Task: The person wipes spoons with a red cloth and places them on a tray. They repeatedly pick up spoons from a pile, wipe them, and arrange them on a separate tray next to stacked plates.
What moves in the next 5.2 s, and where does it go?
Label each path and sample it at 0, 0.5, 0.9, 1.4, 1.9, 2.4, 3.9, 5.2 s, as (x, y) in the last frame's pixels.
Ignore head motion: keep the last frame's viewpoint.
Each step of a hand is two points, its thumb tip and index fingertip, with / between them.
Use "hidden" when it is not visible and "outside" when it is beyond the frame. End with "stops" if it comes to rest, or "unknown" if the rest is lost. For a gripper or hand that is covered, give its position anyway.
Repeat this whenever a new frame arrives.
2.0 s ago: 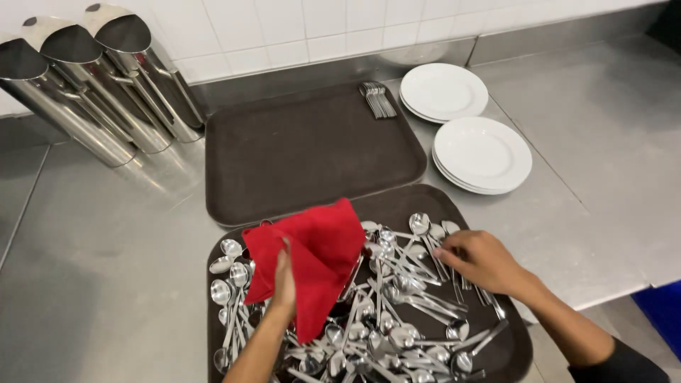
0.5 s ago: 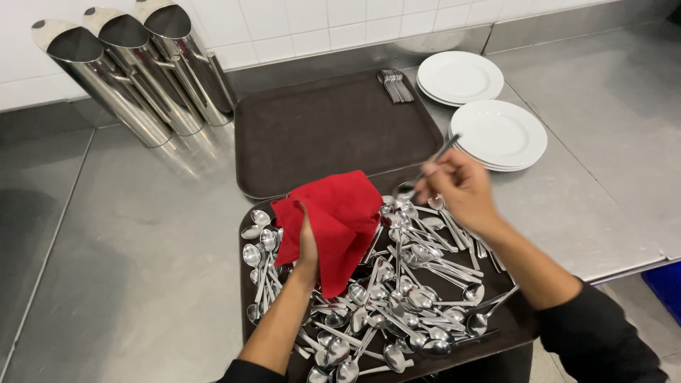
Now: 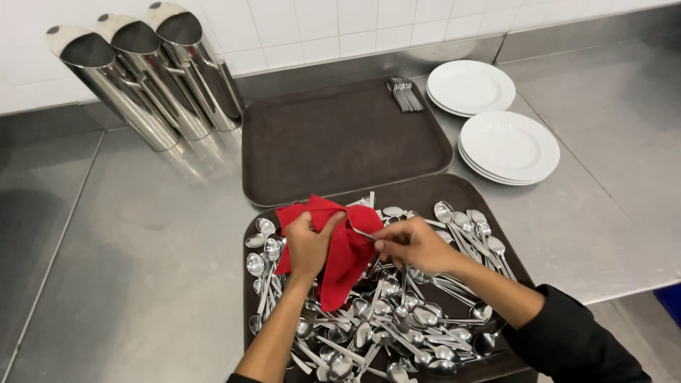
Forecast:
metal spoon: (362, 233) (361, 234) (362, 231) (363, 230) (369, 233) (369, 225) (354, 233) (402, 220)
left hand: (347, 213)/(324, 235) (340, 215)/(329, 240) (346, 216)/(327, 238) (338, 221)/(327, 244) (355, 234)/(335, 255) (350, 220)/(342, 243) (346, 221)/(349, 235) (394, 244)/(387, 270)
right hand: (377, 247)/(370, 243) (376, 249)/(372, 254) (380, 244)/(373, 247) (384, 245)/(377, 244) (397, 231)/(390, 229) (394, 232)/(393, 235) (373, 266)/(377, 275) (385, 233)/(386, 237)

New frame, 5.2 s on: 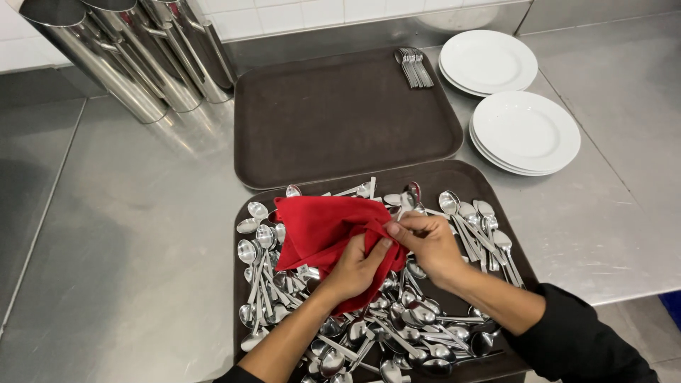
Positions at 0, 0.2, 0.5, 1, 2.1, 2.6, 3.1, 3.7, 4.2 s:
red cloth: (332, 236) (334, 237) (334, 234) (333, 236) hidden hidden (336, 228) (327, 219) (332, 213)
metal spoon: (404, 213) (417, 198) (420, 201) (413, 202) (403, 69) (402, 66) (406, 67) hidden hidden
right hand: (385, 226)/(387, 230) (399, 208)/(397, 214) (395, 217)/(395, 224) (396, 216)/(395, 223) (397, 70)/(404, 70) (401, 69)/(401, 66) (406, 58)/(408, 59) (474, 221)/(472, 221) (459, 219)/(462, 217)

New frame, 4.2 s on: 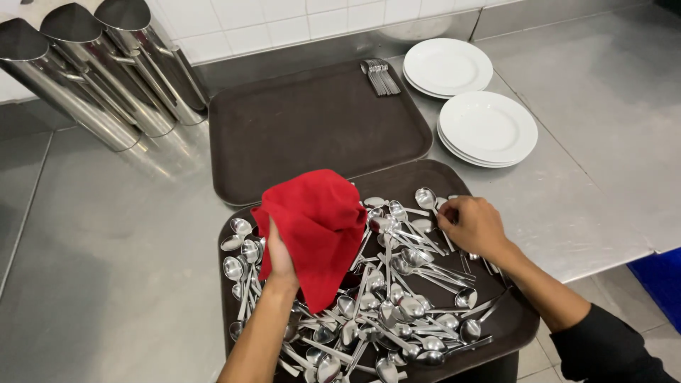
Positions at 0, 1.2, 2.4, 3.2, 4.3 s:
red cloth: (315, 227) (314, 240) stops
metal spoon: (451, 218) (360, 236) (358, 228) (357, 237) (357, 236)
left hand: (305, 220)/(315, 214) (352, 236)/(349, 231) (337, 219)/(338, 236) (339, 227)/(326, 239) (338, 227)/(331, 249)
right hand: (438, 219)/(440, 217) (372, 235)/(371, 246) (376, 236)/(373, 250) (371, 242)/(372, 260) (373, 241)/(373, 257)

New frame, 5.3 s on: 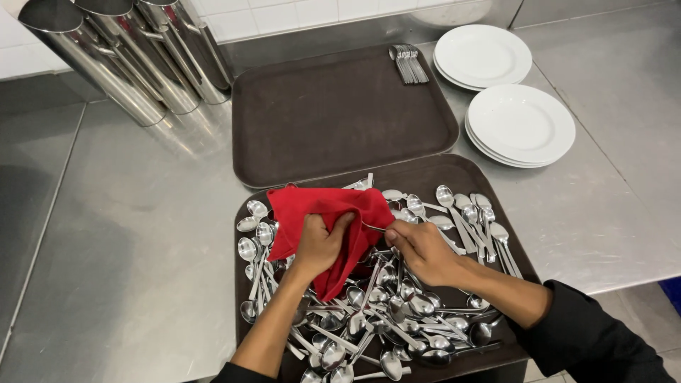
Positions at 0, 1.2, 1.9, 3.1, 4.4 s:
left hand: (352, 216)/(348, 236) (360, 220)/(347, 229) (369, 223)/(361, 230) (362, 219)/(358, 237) (347, 212)/(334, 235)

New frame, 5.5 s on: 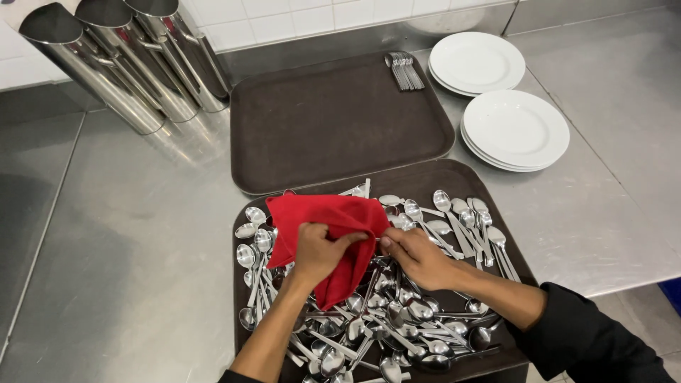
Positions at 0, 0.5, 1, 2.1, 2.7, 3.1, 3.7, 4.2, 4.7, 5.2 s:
metal spoon: (377, 238) (359, 237) (358, 226) (357, 230) (370, 208) (361, 210) (357, 229) (357, 224) (365, 208) (399, 205)
left hand: (366, 230)/(339, 247) (331, 212)/(311, 241) (349, 219)/(348, 230) (357, 224)/(356, 231) (379, 239)/(379, 236) (382, 241)/(381, 236) (358, 226)/(356, 231) (365, 230)/(361, 235) (391, 242)/(383, 249) (395, 242)/(383, 268)
right hand: (385, 243)/(388, 258) (381, 252)/(393, 270) (381, 259)/(389, 271) (376, 267)/(384, 282) (383, 259)/(389, 275) (383, 259)/(384, 271) (373, 268)/(385, 282) (378, 265)/(387, 276) (382, 255)/(395, 268) (391, 218)/(388, 234)

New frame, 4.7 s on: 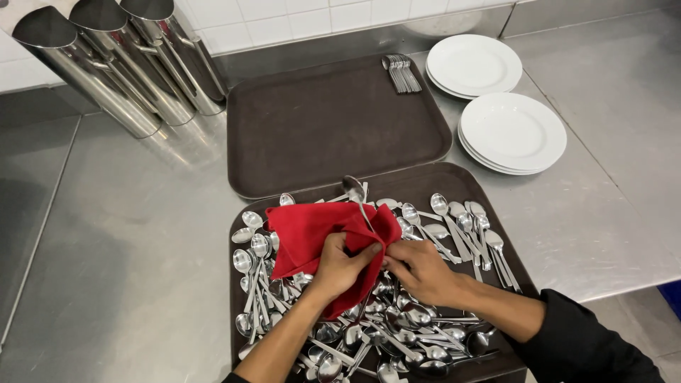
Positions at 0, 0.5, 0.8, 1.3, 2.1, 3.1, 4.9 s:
metal spoon: (364, 213) (397, 210) (402, 219) (404, 214) (423, 200) (417, 204) (409, 87)
left hand: (390, 246)/(382, 254) (393, 247)/(381, 274) (395, 240)/(381, 270) (393, 241)/(379, 270) (383, 235)/(372, 265) (394, 243)/(376, 264) (411, 287)/(400, 274)
right hand: (381, 259)/(394, 273) (390, 223)/(386, 239) (388, 231)/(384, 245) (396, 224)/(392, 238) (421, 200)/(409, 211) (404, 209)/(397, 221) (405, 86)/(407, 95)

